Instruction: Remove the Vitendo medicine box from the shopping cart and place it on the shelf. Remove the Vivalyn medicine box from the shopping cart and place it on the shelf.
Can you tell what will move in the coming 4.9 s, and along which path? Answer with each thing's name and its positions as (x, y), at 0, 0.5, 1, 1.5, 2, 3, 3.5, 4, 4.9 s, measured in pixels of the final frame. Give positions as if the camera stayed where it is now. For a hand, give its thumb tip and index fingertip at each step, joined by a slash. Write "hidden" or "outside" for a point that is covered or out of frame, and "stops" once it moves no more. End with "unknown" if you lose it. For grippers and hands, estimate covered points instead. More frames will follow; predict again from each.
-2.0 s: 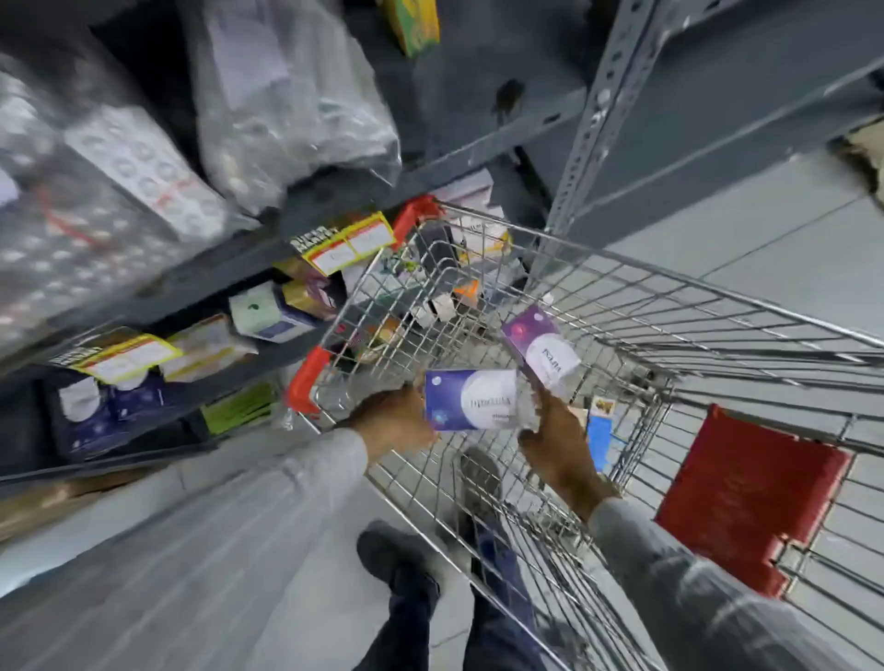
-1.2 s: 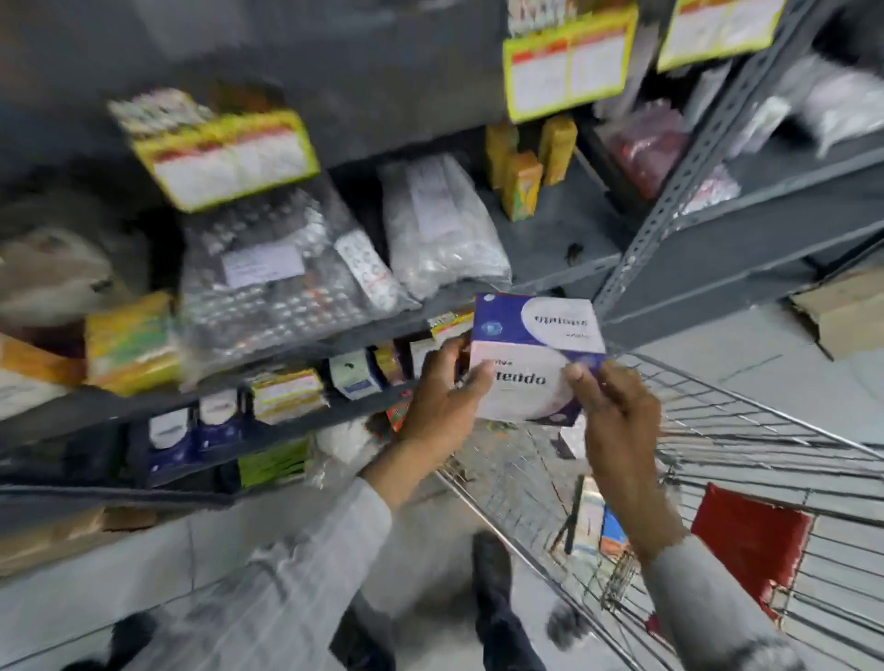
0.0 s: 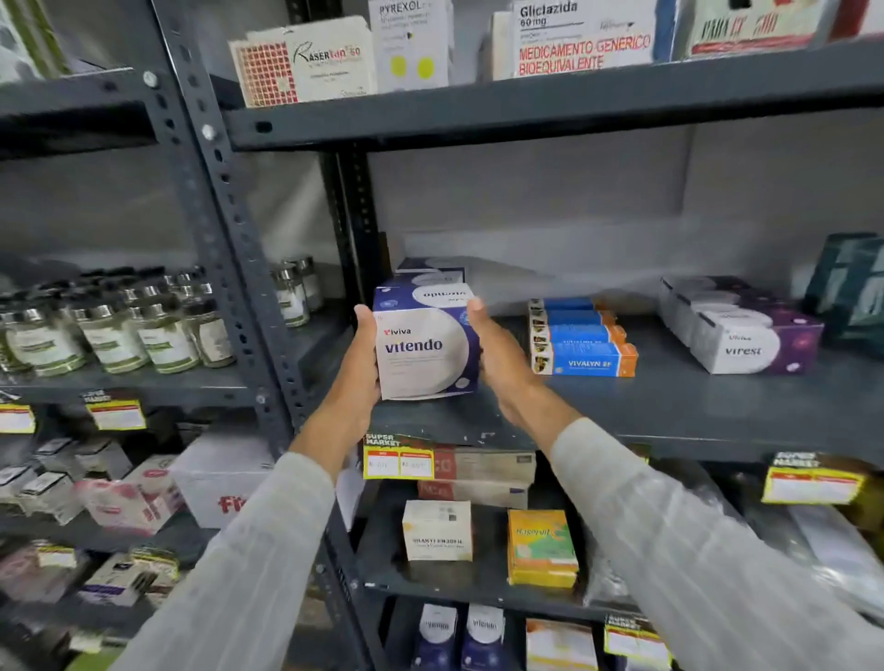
blue and orange Vivalyn box: outside outside outside outside outside outside (674, 410) (593, 389) hidden
left hand: (363, 300)/(415, 315) (401, 357)/(394, 337) outside outside outside outside (529, 415)/(508, 393) (523, 419)/(508, 402) outside
right hand: (469, 304)/(442, 323) (570, 369)/(562, 349) outside outside outside outside (753, 450)/(718, 398) (646, 404)/(625, 371) outside

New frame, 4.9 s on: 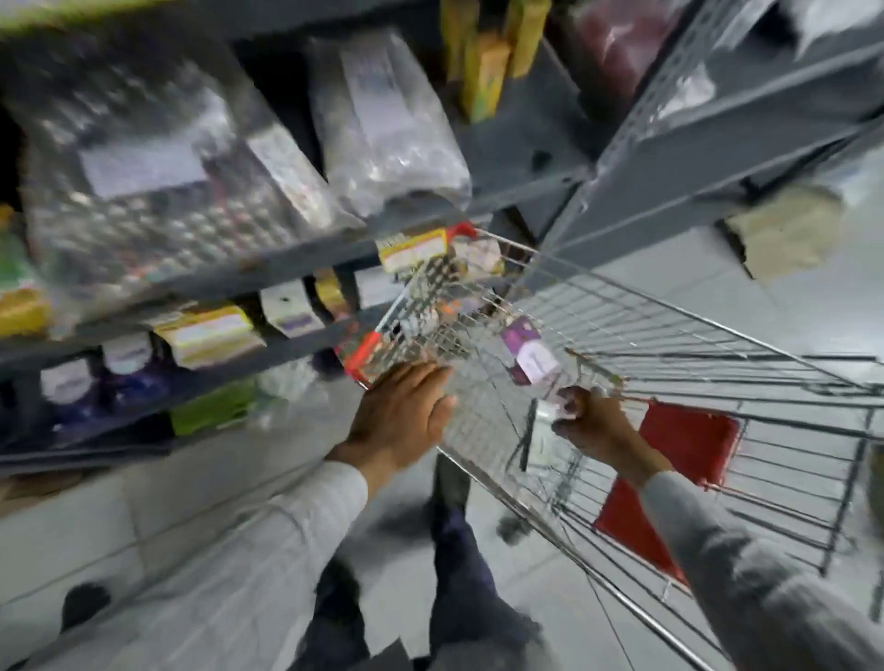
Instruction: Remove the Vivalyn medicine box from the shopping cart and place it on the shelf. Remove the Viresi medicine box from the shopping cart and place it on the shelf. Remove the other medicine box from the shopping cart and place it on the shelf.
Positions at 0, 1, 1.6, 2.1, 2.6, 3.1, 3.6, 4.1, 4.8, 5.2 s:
purple and white Viresi box: (529, 351) (524, 347) (538, 310) hidden outside outside stops
teal and white medicine box: (540, 434) (540, 434) (540, 434) (540, 434) (540, 434) (540, 434) (540, 434) (543, 426) (524, 369) (508, 79)
left hand: (449, 399)/(446, 372) (455, 400)/(450, 372) (407, 347)/(390, 294) unknown
right hand: (558, 433)/(560, 403) (513, 368)/(546, 347) (555, 368)/(588, 278) unknown

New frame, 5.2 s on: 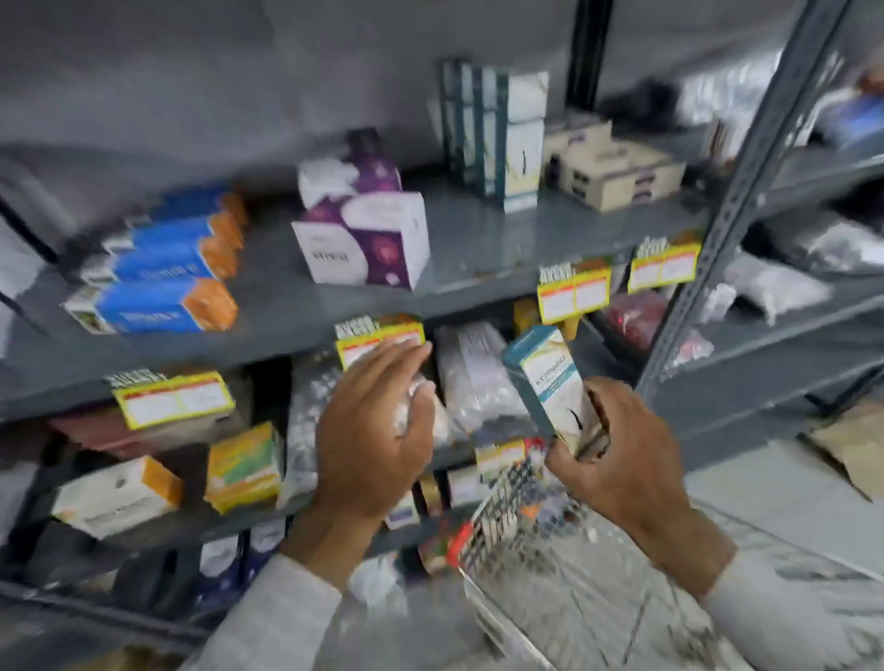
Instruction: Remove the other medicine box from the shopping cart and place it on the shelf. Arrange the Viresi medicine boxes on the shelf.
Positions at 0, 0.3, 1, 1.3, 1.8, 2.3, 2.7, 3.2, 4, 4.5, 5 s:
purple and white Viresi box: (363, 239) (363, 239) (363, 239) (363, 239) (363, 239) (369, 233) (371, 228) (368, 228) (303, 238) (332, 245) (369, 231)
teal and white medicine box: (554, 390) (529, 191) (535, 162) (551, 160) stops
left hand: (420, 384)/(421, 348) (284, 293)/(265, 257) (312, 302)/(297, 295) (312, 301)/(295, 292) (313, 302)/(297, 293) (310, 302)/(296, 289) (311, 301)/(298, 283) (309, 300)/(297, 283) (1, 373)/(20, 354) (50, 365)/(54, 353) (51, 370)/(55, 357)
right hand: (555, 447)/(575, 391) (495, 249)/(547, 204) (508, 222)/(553, 203) (522, 220)/(565, 202) (523, 208)/(565, 169) (389, 240)/(389, 189) (386, 228)/(393, 183) (383, 229)/(392, 185) (284, 274)/(276, 242) (334, 261)/(349, 206) (375, 239)/(378, 190)

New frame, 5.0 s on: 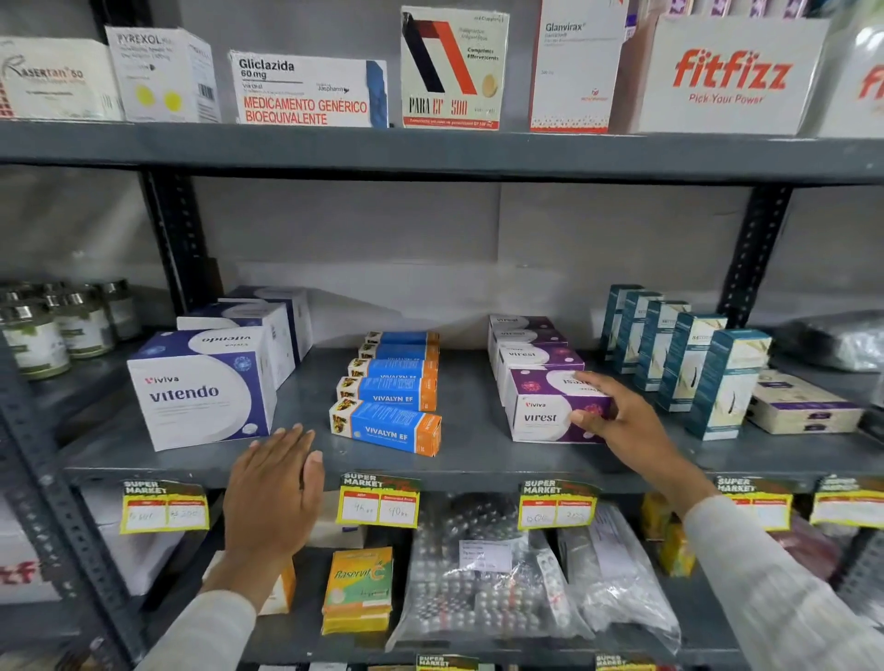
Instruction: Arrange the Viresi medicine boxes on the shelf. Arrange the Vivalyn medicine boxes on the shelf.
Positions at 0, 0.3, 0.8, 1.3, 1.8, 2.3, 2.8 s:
blue and white Vitendo box: (203, 387) (203, 387) (203, 387) (203, 387) (203, 387) (203, 387) (192, 373)
left hand: (313, 458)/(305, 445) (315, 454)/(305, 443) (313, 455)/(307, 440) (313, 452)/(308, 435) (314, 454)/(308, 433) (88, 392)/(119, 387) (73, 351)/(153, 361)
right hand: (571, 414)/(576, 376) (569, 415)/(575, 375) (417, 441)/(424, 412) (414, 429)/(407, 410) (412, 432)/(408, 405) (238, 433)/(256, 369) (207, 431)/(231, 375)

